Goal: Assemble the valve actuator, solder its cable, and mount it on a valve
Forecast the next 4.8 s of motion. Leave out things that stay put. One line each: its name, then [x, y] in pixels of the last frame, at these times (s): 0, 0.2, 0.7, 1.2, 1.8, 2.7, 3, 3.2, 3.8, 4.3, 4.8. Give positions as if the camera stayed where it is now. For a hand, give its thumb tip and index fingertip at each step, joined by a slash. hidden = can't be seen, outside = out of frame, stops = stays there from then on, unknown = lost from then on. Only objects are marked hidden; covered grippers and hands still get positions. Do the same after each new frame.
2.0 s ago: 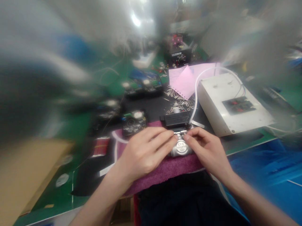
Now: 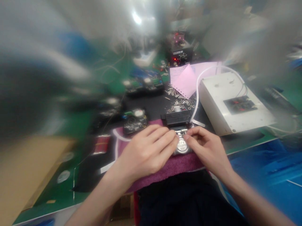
left hand: [173, 144]/[178, 140] [172, 145]/[178, 140] [173, 146]/[178, 140] [183, 157]/[182, 142] [180, 156]/[178, 143] [196, 151]/[184, 135] [190, 148]/[184, 135] [189, 148]/[184, 135] [189, 150]/[185, 135] [190, 150]/[185, 135] [191, 150]/[187, 135]

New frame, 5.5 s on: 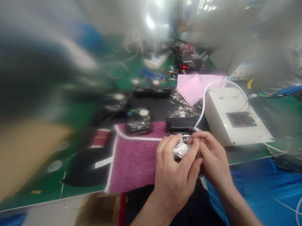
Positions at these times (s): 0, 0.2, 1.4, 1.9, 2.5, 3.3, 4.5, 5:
steel valve with black actuator and white cable: [181, 136] [182, 136] [181, 136] [181, 136] [181, 136] [181, 136] [180, 143] [176, 144]
left hand: [192, 156]/[193, 141] [192, 155]/[191, 140] [174, 143]/[162, 128] [174, 143]/[176, 144] [173, 144]/[174, 144] [176, 153]/[179, 146] [184, 128]/[169, 114] [181, 132]/[173, 120]
right hand: [193, 138]/[193, 138] [193, 137]/[193, 138] [187, 138]/[189, 146] [188, 139]/[187, 145] [189, 138]/[188, 142] [188, 138]/[187, 144] [182, 163]/[182, 154] [172, 172]/[188, 152]

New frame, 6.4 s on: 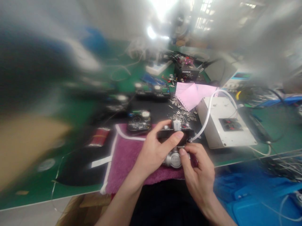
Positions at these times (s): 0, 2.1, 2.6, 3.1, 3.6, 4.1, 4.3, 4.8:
steel open-end wrench: hidden hidden hidden [223, 161] [227, 159] [231, 170] [236, 168] [216, 165]
left hand: [181, 132]/[175, 123] [170, 131]/[164, 122] [176, 135]/[171, 123] [179, 135]/[174, 123] stops
right hand: [183, 151]/[181, 152] [245, 139]/[247, 138] unknown

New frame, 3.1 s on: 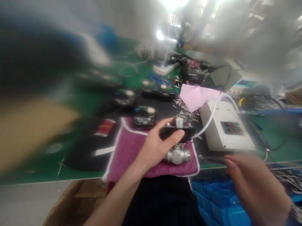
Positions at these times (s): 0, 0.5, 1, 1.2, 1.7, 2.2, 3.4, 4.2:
steel open-end wrench: [222, 161] [226, 159] [229, 169] [234, 167] [216, 162] [214, 156] [211, 172] [211, 171]
right hand: [223, 166]/[223, 162] [217, 157]/[215, 150] [242, 169]/[216, 163] [219, 158]/[212, 155] [200, 153]/[192, 151] [198, 150]/[192, 148] [194, 160]/[192, 158] [192, 159]/[191, 158]

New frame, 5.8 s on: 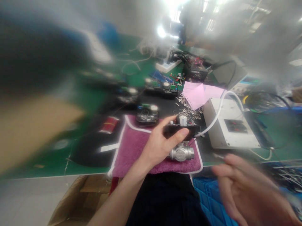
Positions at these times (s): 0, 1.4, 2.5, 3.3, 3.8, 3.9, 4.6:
steel valve with black actuator and white cable: [182, 138] [182, 138] [181, 144] [182, 143] [178, 141] stops
steel open-end wrench: [245, 172] [209, 143] [207, 159] [205, 157] [206, 159] stops
left hand: [187, 130]/[179, 118] [187, 129]/[182, 118] [186, 127]/[182, 124] [187, 127]/[182, 121] [170, 140]/[163, 127] [167, 145]/[162, 140] [170, 154]/[172, 144]
right hand: [269, 183]/[227, 164] [206, 139]/[202, 144] [202, 157]/[204, 159] [202, 160]/[197, 155] [204, 164]/[199, 157] [206, 164]/[201, 157] [205, 161]/[204, 158]

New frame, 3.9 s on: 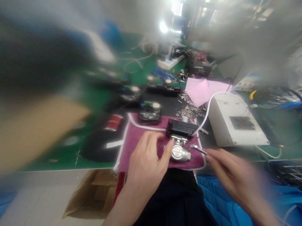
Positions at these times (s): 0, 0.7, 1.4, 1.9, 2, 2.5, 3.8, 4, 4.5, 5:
steel open-end wrench: [210, 155] [210, 155] [210, 152] [206, 144] [205, 142] [205, 147] [204, 153] [203, 152] [206, 151] [201, 143]
left hand: [170, 142]/[164, 137] [172, 151]/[174, 141] [172, 153]/[172, 138] [183, 149]/[176, 121] [185, 149]/[175, 118] [187, 152]/[170, 132] [184, 122]/[187, 125] [184, 121]/[186, 124] [180, 120]/[180, 124] [187, 125]/[182, 123]
right hand: [208, 160]/[204, 154] [208, 157]/[207, 154] [208, 154]/[206, 153] [205, 148]/[204, 146] [202, 146]/[203, 145] [207, 150]/[210, 153] [200, 152]/[202, 158] [199, 151]/[203, 159] [208, 156]/[209, 158] [215, 145]/[215, 156]

